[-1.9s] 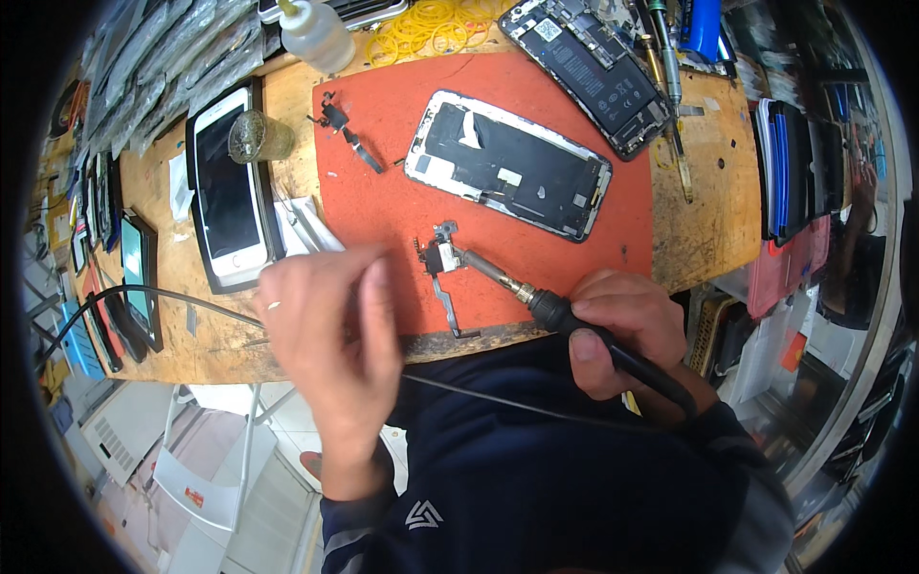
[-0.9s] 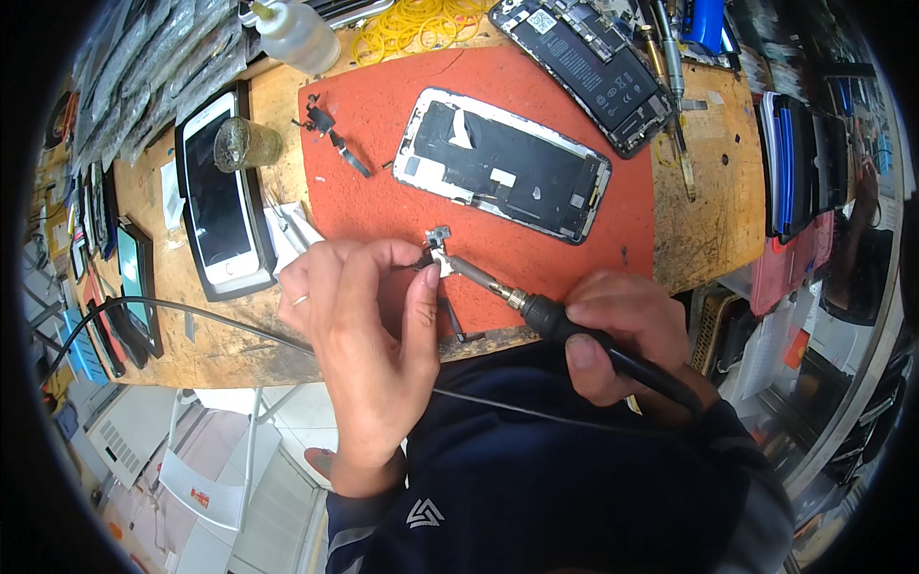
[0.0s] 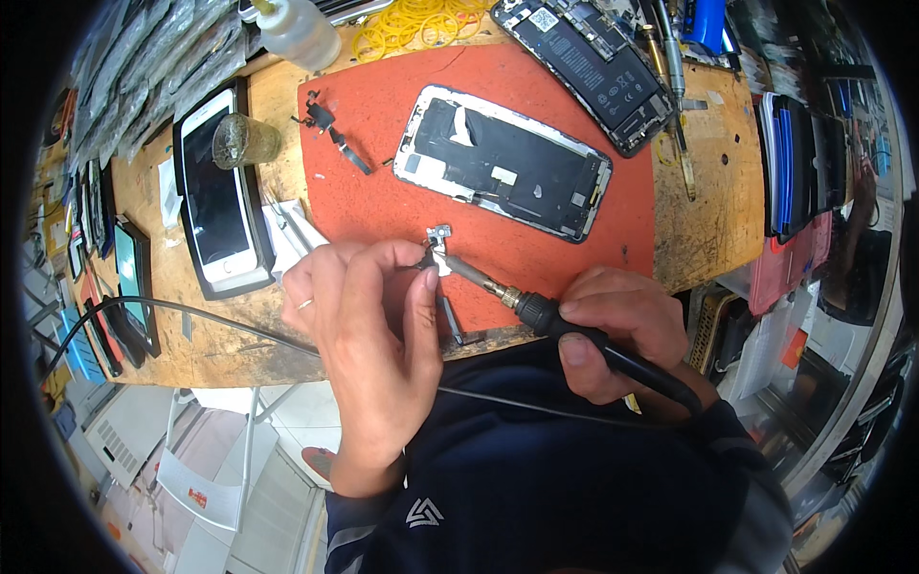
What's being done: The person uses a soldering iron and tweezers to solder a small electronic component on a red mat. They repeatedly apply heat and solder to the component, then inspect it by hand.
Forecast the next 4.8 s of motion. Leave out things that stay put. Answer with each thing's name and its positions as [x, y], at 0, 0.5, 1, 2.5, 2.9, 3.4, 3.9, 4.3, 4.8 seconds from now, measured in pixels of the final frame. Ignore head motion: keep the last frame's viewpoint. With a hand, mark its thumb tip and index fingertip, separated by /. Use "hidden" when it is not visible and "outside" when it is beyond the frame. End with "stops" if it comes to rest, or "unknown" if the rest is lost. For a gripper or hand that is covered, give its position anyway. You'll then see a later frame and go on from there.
black-handled soldering iron: [543, 316] [560, 321] [559, 316] [558, 317] [561, 317] [560, 316] [557, 317] [589, 314] [628, 302]
left hand: [425, 280]/[413, 260] [425, 281]/[412, 262] [424, 281]/[412, 258] [420, 292]/[427, 250] [425, 288]/[428, 248] [421, 284]/[431, 250] [425, 291]/[430, 247] [425, 287]/[431, 247] [425, 275]/[423, 249]
right hand: [557, 336]/[570, 308] [569, 340]/[584, 314] [572, 336]/[588, 306] [570, 335]/[587, 309] [571, 335]/[589, 308] [571, 335]/[588, 309] [567, 334]/[584, 307] [599, 341]/[618, 305] [633, 331]/[656, 298]

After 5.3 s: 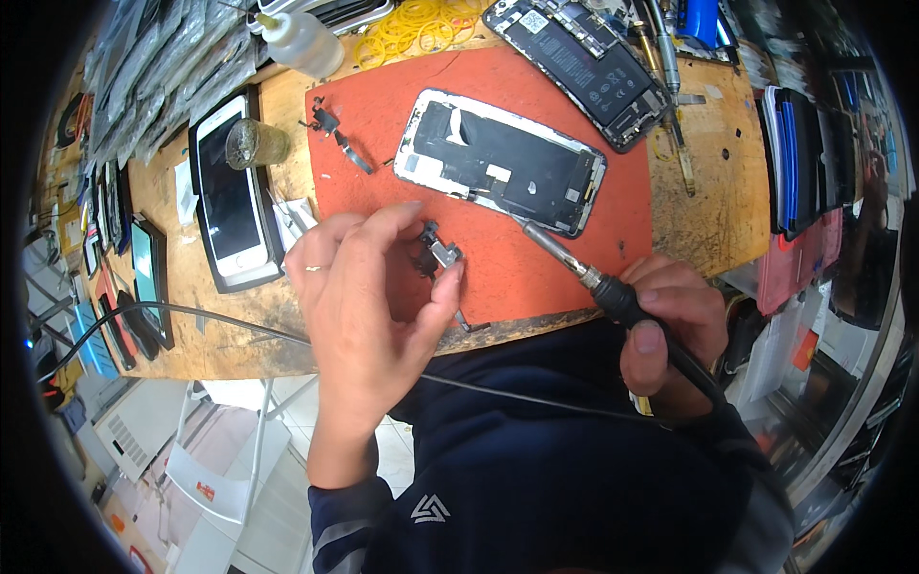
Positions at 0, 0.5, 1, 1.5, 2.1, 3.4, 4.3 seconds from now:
black-handled soldering iron: [619, 300] [560, 299] [555, 295] [558, 293] [553, 294] [561, 296] [568, 296]
left hand: [436, 271]/[412, 209] [433, 271]/[398, 245] [435, 270]/[403, 248] [434, 268]/[404, 263] [432, 268]/[405, 270] [430, 269]/[402, 269] [423, 274]/[402, 262]
right hand: [627, 328]/[647, 293] [578, 316]/[589, 287] [569, 310]/[582, 283] [574, 311]/[585, 282] [568, 312]/[580, 282] [578, 316]/[589, 285] [587, 314]/[597, 286]

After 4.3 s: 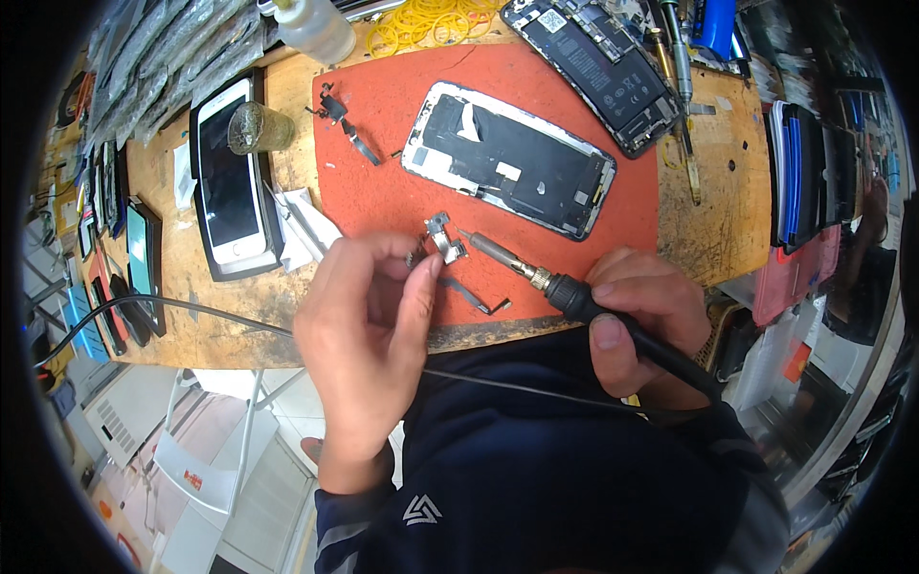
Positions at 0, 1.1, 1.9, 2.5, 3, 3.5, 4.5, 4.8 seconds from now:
black-handled soldering iron: [573, 298] [558, 303] [562, 304] [564, 305] [561, 309] [563, 306] [555, 303] [555, 304]
left hand: [424, 270]/[404, 257] [412, 247]/[398, 251] [409, 247]/[395, 251] [406, 247]/[397, 248] [390, 251]/[382, 238] [420, 284]/[424, 243] [414, 269]/[425, 245] [410, 269]/[426, 249]
right hand: [590, 318]/[602, 290] [573, 324]/[587, 301] unknown

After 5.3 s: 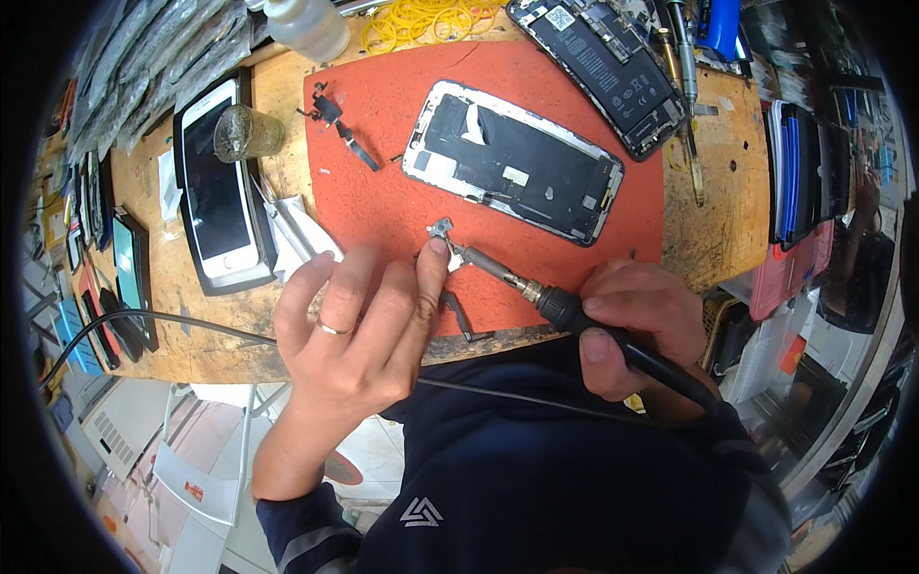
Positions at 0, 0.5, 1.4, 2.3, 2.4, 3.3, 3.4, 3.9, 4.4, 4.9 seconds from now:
black-handled soldering iron: [564, 310] [564, 310] [560, 308] [599, 305] [601, 308] [558, 316] stops
left hand: [407, 283]/[426, 251] [410, 284]/[423, 254] [409, 287]/[425, 251] [419, 282]/[430, 254] [423, 275]/[426, 249] [424, 223]/[408, 216] [420, 219]/[405, 214] [435, 286]/[409, 251] stops
right hand: [577, 335]/[593, 305] [576, 332]/[595, 305] [572, 330]/[587, 304] [609, 332]/[633, 298] [611, 336]/[635, 301] [574, 334]/[590, 312] stops

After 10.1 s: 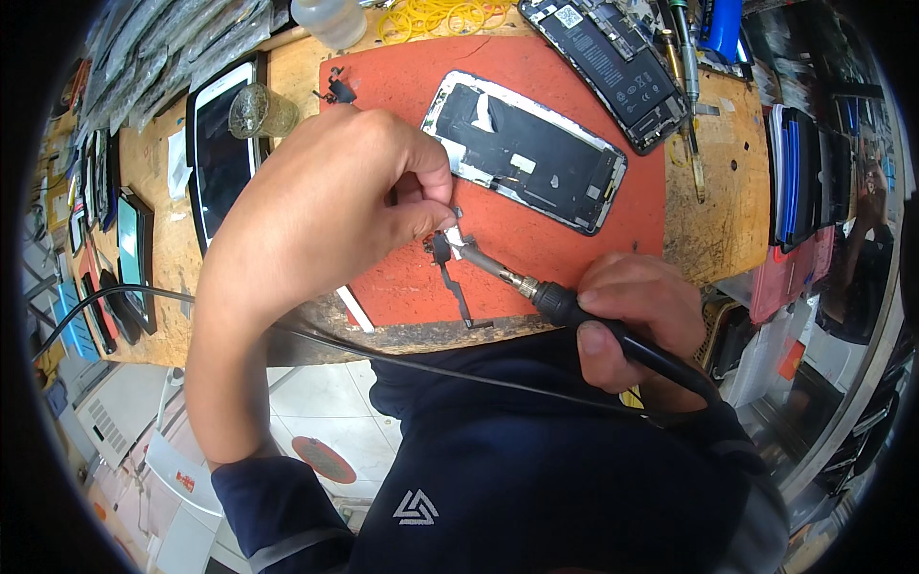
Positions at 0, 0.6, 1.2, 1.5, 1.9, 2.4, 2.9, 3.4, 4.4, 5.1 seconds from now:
black-handled soldering iron: [560, 306] [556, 298] [556, 299] [555, 299] [556, 299] [555, 299] [557, 301] [556, 298] [556, 299] [590, 305]
right hand: [572, 324]/[589, 301] [570, 318]/[587, 293] [568, 319]/[586, 296] [568, 320]/[586, 298] [569, 320]/[585, 297] [569, 319]/[585, 296] [570, 320]/[588, 298] [569, 317]/[587, 295] [570, 318]/[587, 296] [600, 325]/[616, 303]

